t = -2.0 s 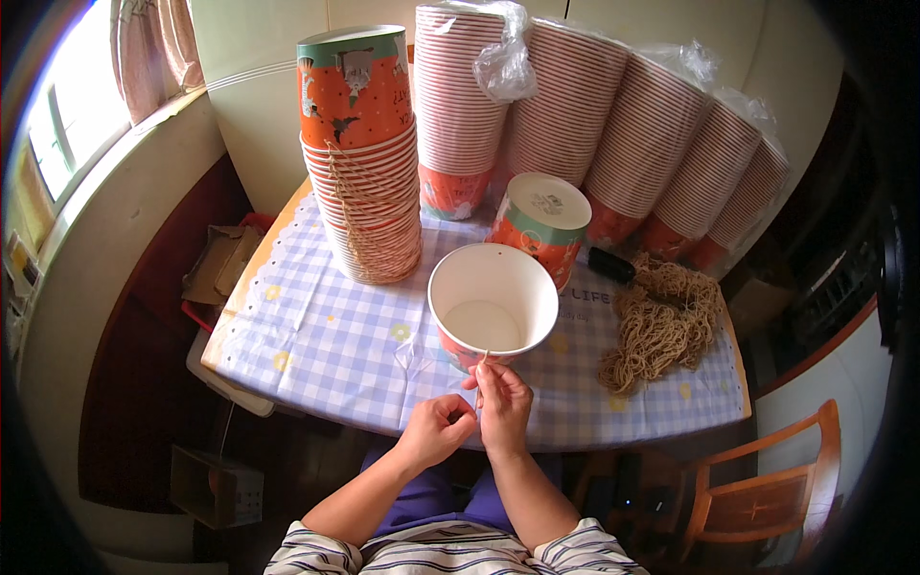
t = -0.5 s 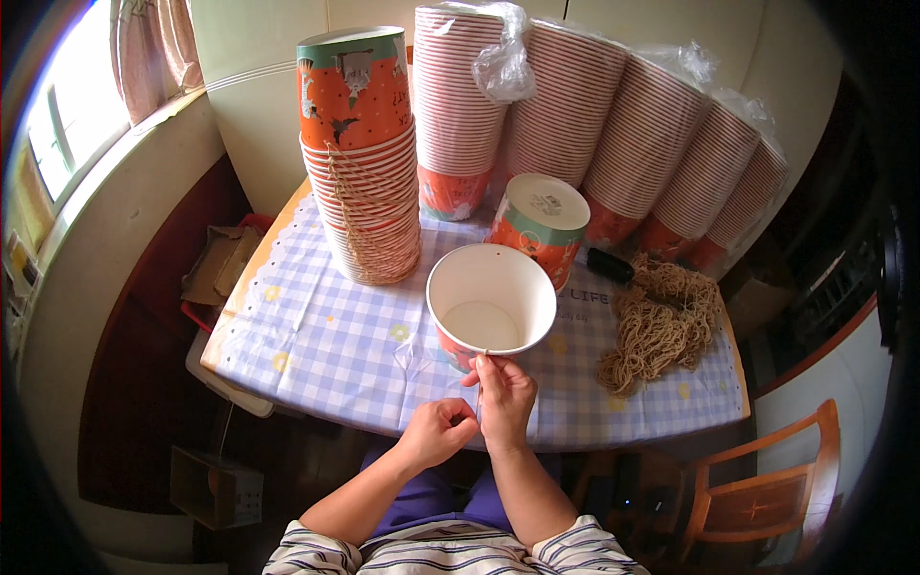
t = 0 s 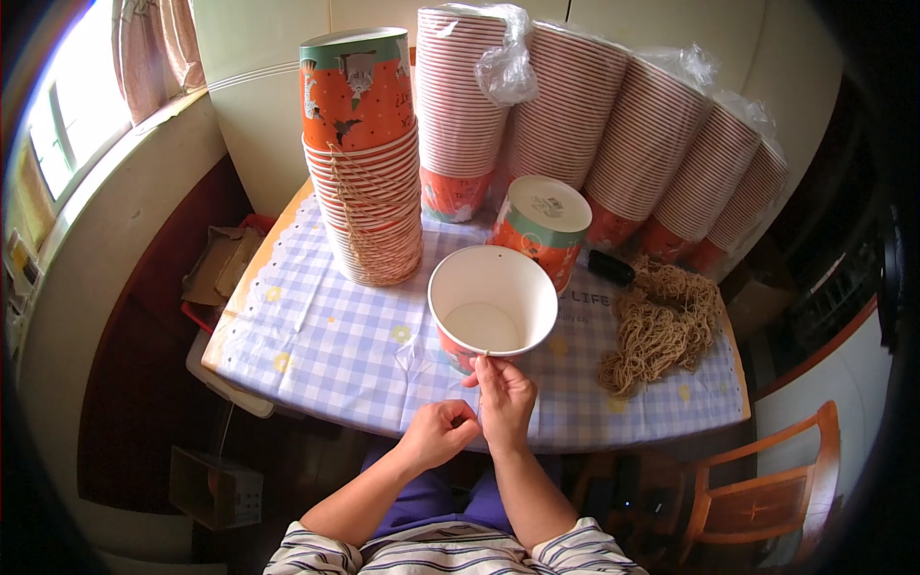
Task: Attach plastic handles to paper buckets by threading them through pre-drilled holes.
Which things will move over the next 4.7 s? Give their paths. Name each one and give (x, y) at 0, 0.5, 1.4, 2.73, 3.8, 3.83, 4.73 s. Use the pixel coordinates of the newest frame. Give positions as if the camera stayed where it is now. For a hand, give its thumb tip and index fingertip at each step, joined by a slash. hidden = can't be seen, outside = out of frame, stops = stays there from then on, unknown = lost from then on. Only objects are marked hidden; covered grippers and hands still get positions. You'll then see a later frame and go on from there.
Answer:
left hand: (473, 423)/(471, 426) (463, 372)/(465, 345) (478, 368)/(497, 339) (478, 356)/(503, 331) stops
right hand: (481, 359)/(471, 361) (486, 374)/(479, 371) (477, 376)/(474, 374) (479, 374)/(475, 370) (478, 386)/(474, 381) stops

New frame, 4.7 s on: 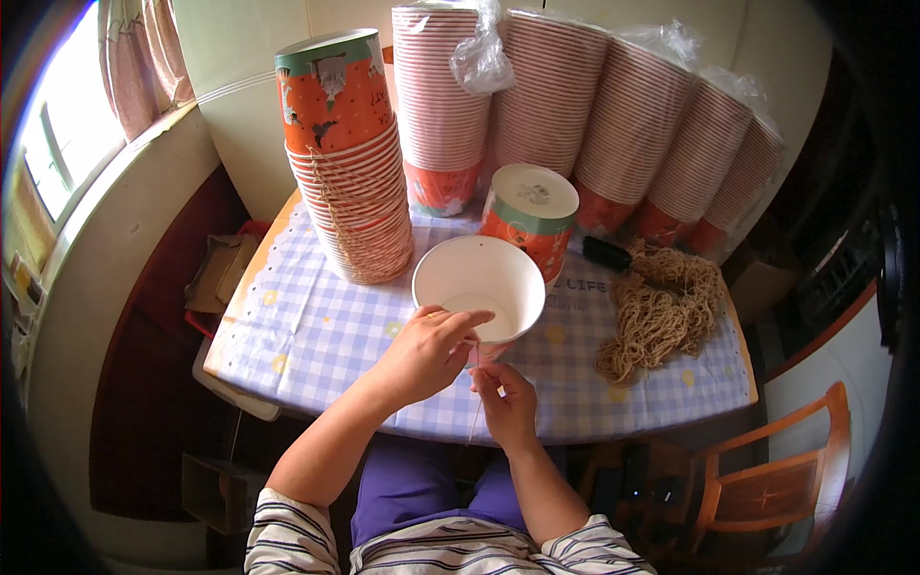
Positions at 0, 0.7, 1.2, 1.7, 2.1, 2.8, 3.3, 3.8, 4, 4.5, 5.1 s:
orange paper bucket with white interior: (479, 295) (479, 303) (479, 303) (486, 307) (479, 301) (478, 295) (474, 299) (501, 312) (525, 314) stops
thin tan handle string: (479, 391) (498, 367) (487, 397) (496, 402) (489, 365) (491, 350) (484, 364) (495, 391) (485, 398) (500, 406) (512, 433)
left hand: (466, 347)/(491, 316) (461, 399)/(455, 378) (485, 455)/(500, 451) (493, 473)/(499, 461) (458, 415)/(451, 398) (465, 352)/(468, 341) (453, 368)/(453, 341) (417, 438)/(417, 434) (417, 432)/(424, 431) (479, 398)/(495, 423) (466, 430)/(474, 438)
right hand: (475, 374)/(473, 371) (506, 374)/(497, 375) (509, 360)/(510, 339) (529, 355)/(533, 349) (508, 357)/(512, 351) (494, 350)/(488, 353) (506, 361)/(521, 338) (544, 354)/(536, 348) (583, 347)/(570, 342) (473, 444)/(475, 379) (531, 440)/(532, 424)

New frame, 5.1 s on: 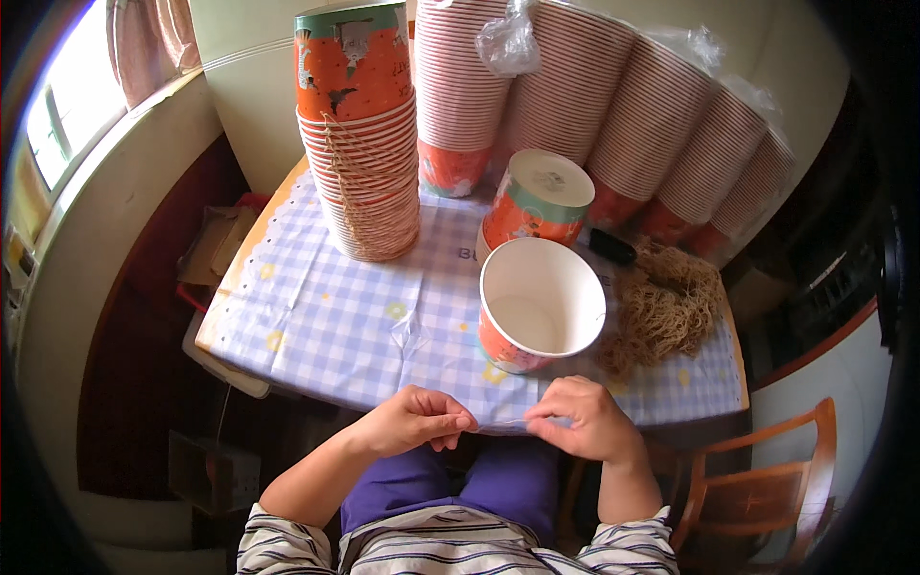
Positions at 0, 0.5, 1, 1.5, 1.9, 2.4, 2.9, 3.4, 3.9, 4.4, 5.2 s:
thin tan handle string: (510, 423) (490, 413) (495, 409) (491, 415) (485, 425) (488, 430) (491, 432) (512, 294) (484, 273) stops
left hand: (464, 417)/(471, 426) (488, 416)/(489, 401) (463, 394)/(481, 405) (478, 415)/(485, 423) (474, 427)/(478, 429) (477, 438)/(480, 428) (478, 439)/(484, 431) (451, 286)/(453, 277) (467, 280)/(472, 268) stops
right hand: (530, 431)/(531, 414) (474, 441)/(479, 372) (502, 413)/(504, 404) (499, 418)/(496, 410) (492, 431)/(492, 423) (495, 434)/(499, 428) (494, 437)/(498, 426) (519, 297)/(522, 297) (496, 273)/(500, 277) (492, 273)/(494, 277) (489, 272)/(489, 274)

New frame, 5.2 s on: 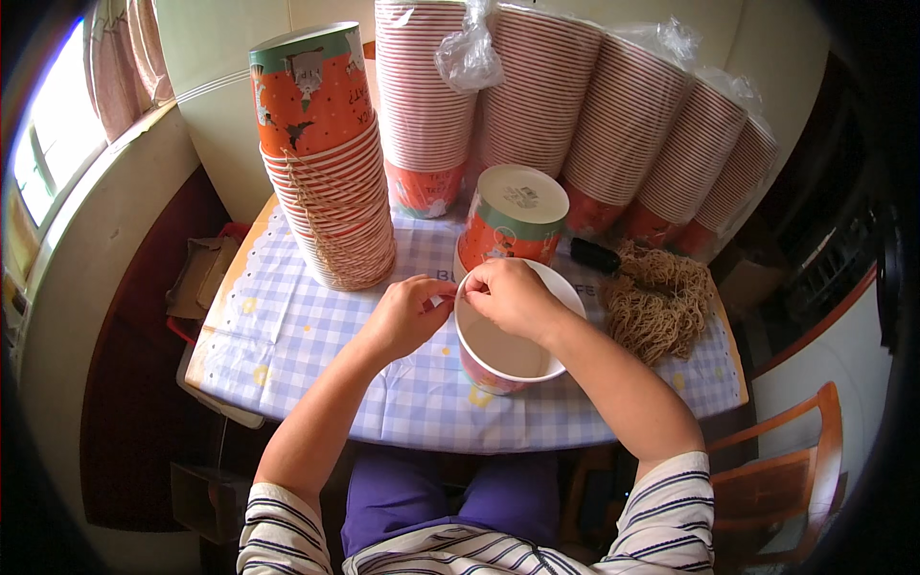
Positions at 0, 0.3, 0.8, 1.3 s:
thin tan handle string: (461, 293) (458, 292) (446, 380) (471, 401)
left hand: (449, 305)/(455, 293) (450, 303)/(453, 297) (429, 403)/(434, 403) (461, 430)/(464, 428)
right hand: (472, 295)/(471, 296) (465, 296)/(468, 299) (493, 395)/(491, 377) (521, 389)/(515, 381)

